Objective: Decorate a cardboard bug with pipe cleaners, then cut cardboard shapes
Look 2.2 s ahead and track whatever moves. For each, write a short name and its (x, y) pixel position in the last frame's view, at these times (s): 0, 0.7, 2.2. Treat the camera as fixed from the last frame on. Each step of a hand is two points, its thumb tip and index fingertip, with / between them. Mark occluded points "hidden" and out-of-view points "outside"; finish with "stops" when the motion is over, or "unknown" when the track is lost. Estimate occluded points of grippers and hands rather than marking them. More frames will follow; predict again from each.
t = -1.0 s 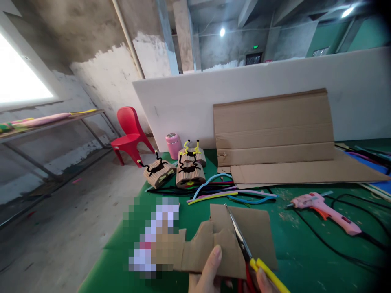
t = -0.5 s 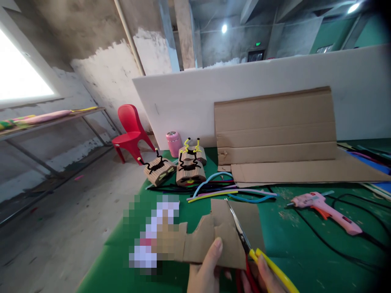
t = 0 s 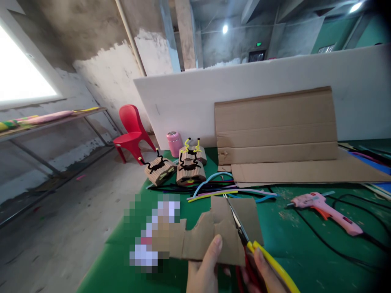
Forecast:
scissors with red and yellow handles: (246, 242) (258, 215) (262, 215)
notched cardboard piece: (200, 236) (210, 226) (209, 209)
small rectangular cardboard piece: (247, 220) hidden (248, 229)
left hand: (222, 237)/(202, 227) (229, 232)/(214, 215) (214, 210)/(211, 205)
right hand: (256, 239)/(250, 260) (243, 235)/(246, 227) (258, 228)/(257, 211)

